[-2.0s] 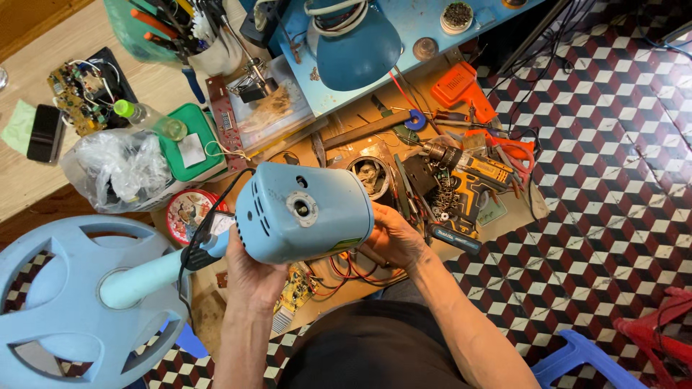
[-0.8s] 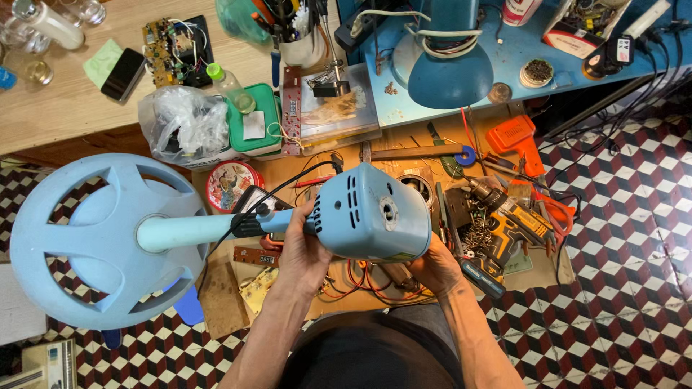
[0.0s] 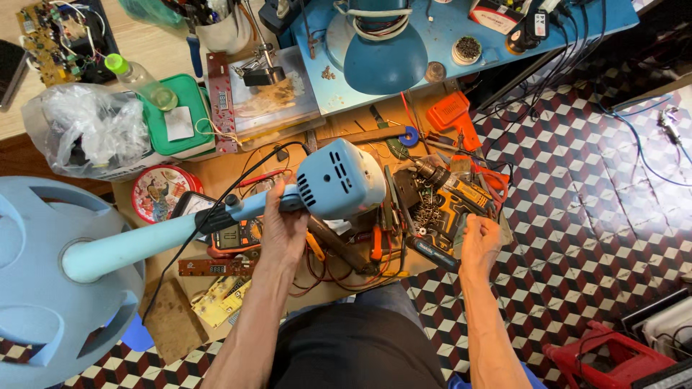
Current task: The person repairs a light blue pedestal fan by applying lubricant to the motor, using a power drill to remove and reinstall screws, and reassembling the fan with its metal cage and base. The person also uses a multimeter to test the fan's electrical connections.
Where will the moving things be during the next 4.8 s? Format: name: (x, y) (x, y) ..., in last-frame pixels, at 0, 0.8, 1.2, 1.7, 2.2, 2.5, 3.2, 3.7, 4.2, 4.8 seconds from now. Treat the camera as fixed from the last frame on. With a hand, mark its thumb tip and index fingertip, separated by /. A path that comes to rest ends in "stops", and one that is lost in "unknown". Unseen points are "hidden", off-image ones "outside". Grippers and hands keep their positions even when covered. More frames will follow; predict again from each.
light blue pedestal fan: (200, 223) (228, 215) (236, 212) (249, 210) (252, 210) (254, 212) (252, 213) (254, 215) (255, 221) (231, 206)
yellow and black cordless drill: (456, 203) (542, 265) (571, 244) (492, 209) (478, 205) (487, 186) (476, 199) (521, 210) (568, 217) (490, 204)
left hand: (276, 184)/(286, 179) (306, 203)/(321, 205) (387, 227)/(355, 158) (397, 223)/(367, 156) (402, 225)/(371, 157) (401, 229)/(372, 161) (405, 231)/(375, 163) (405, 227)/(372, 160) (403, 224)/(373, 159) (267, 268)/(255, 261)
right hand: (469, 214)/(470, 216) (523, 275)/(542, 247) (545, 272)/(560, 238) (481, 260)/(476, 217) (501, 257)/(501, 228) (508, 241)/(491, 205) (505, 234)/(466, 167) (536, 233)/(491, 169) (546, 222)/(551, 211) (479, 215)/(478, 210)

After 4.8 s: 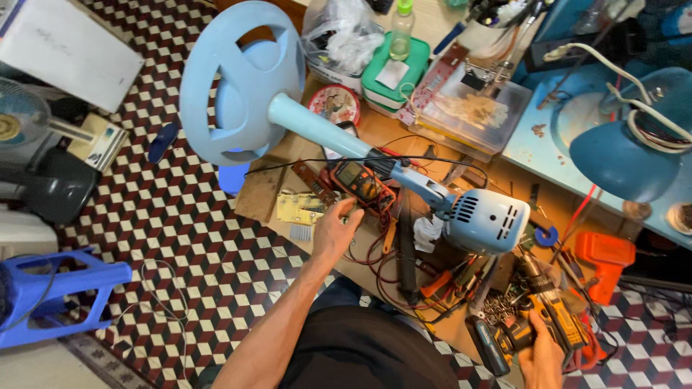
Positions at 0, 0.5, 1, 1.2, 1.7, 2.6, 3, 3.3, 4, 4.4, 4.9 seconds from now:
light blue pedestal fan: (348, 146) (348, 146) (360, 144) (362, 143) (328, 156) (344, 204) (390, 248) (410, 296) outside outside outside
yellow and black cordless drill: (546, 313) (561, 251) stops
left hand: (361, 213)/(352, 200) (297, 150)/(304, 163) (213, 149)/(225, 151) (213, 138)/(217, 142) (230, 156)/(235, 162) (285, 178)/(281, 177) (301, 204)/(300, 200) (315, 224)/(309, 223) outside outside outside
right hand: (531, 314)/(531, 309) (432, 251)/(422, 248) (434, 167)/(421, 167) (439, 164)/(428, 165) (425, 163)/(418, 161) (464, 267)/(443, 258) (434, 356)/(423, 329) outside/(405, 378) outside outside outside

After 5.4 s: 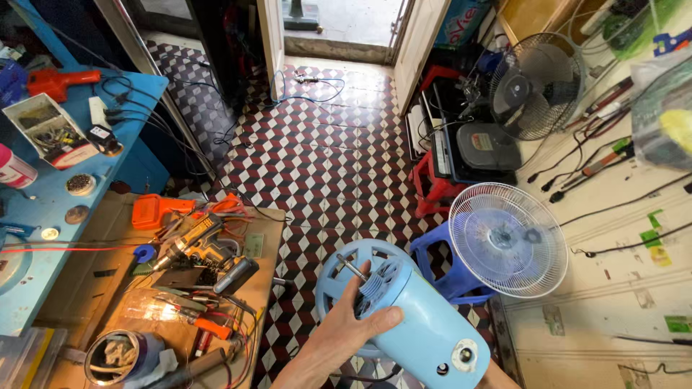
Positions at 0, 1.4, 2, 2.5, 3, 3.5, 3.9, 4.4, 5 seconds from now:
light blue pedestal fan: (400, 308) (347, 154) (342, 161) (345, 160) (337, 166) (331, 174) stops
left hand: (396, 307)/(361, 271) (322, 147)/(316, 161) (319, 159)/(314, 171) (327, 165)/(320, 177) (353, 198)/(351, 202) (311, 190)/(308, 195) stops
right hand: (408, 302)/(405, 292) (394, 248)/(392, 256) (338, 199)/(340, 196) (404, 167)/(394, 171) (404, 151)/(391, 154) (386, 170)/(377, 178) (380, 172)/(372, 179) unknown

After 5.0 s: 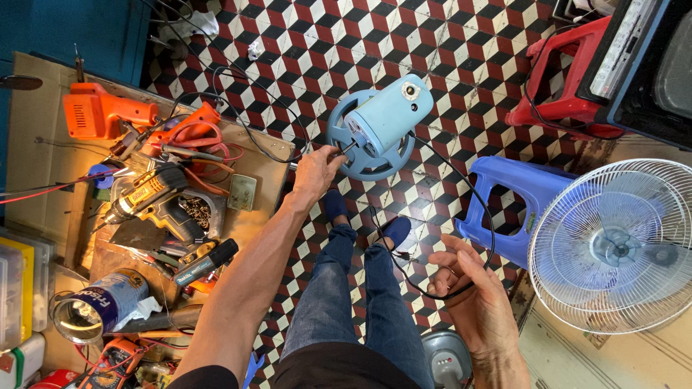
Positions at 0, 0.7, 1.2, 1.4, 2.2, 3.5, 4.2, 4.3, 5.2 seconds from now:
light blue pedestal fan: (378, 126) (378, 127) (377, 126) (373, 129) (361, 162) (326, 171) stops
dark green flat blade: hidden hidden hidden hidden hidden (168, 241) (132, 266) (141, 272) (331, 203)
left hand: (344, 159)/(337, 151) (340, 156)/(341, 160) (349, 168)/(348, 169) (355, 174)/(362, 181) (348, 197)/(351, 197) (196, 258)/(169, 260) (144, 275)/(159, 274) (167, 294)/(176, 286) (319, 277)/(315, 267)
right hand: (466, 253)/(444, 240) (466, 251)/(445, 239) (466, 252)/(449, 237) (460, 251)/(445, 235) (437, 282)/(423, 273) (309, 319)/(311, 305) (277, 310)/(281, 313) (269, 310)/(272, 316) (336, 212)/(347, 212)

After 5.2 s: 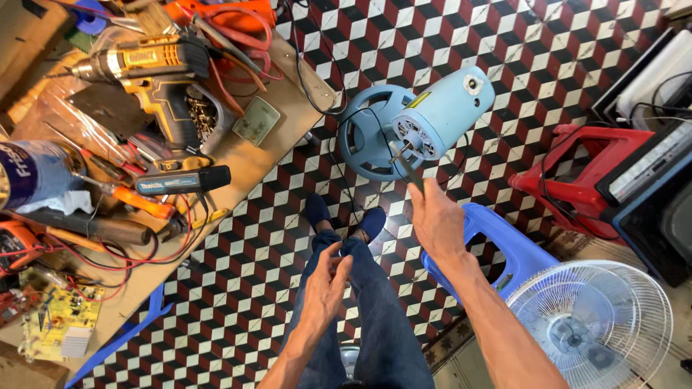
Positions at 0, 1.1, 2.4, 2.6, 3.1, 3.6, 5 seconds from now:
light blue pedestal fan: (419, 128) (425, 108) (419, 104) (417, 107) stops
dark green flat blade: (411, 173) (441, 245) (423, 188) (407, 192) (389, 157) (385, 162) (422, 239)
left hand: (348, 257)/(338, 243) (389, 155)/(389, 159) (394, 143)/(393, 150) (372, 157)/(368, 153) (332, 213)/(322, 212) (342, 222)/(334, 220) (383, 144)/(379, 149)
right hand: (411, 186)/(422, 191) (431, 257)/(426, 273) (425, 206)/(416, 213) (410, 199)/(404, 209) (396, 173)/(401, 171) (388, 175)/(397, 175) (418, 256)/(410, 273)

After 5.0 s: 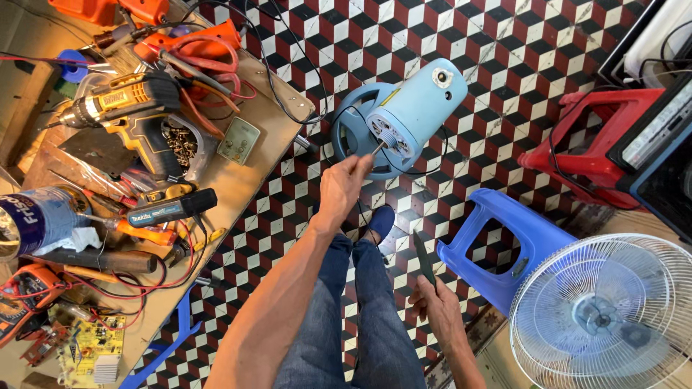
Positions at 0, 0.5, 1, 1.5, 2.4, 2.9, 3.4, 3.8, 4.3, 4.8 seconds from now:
left hand: (369, 162)/(367, 167) (366, 158)/(366, 170) (376, 173)/(359, 161) (372, 168)/(361, 168) (377, 197)/(344, 166) (368, 161)/(363, 167) (369, 162)/(363, 165) (370, 164)/(366, 165) (369, 163)/(369, 169) (358, 153)/(376, 173)

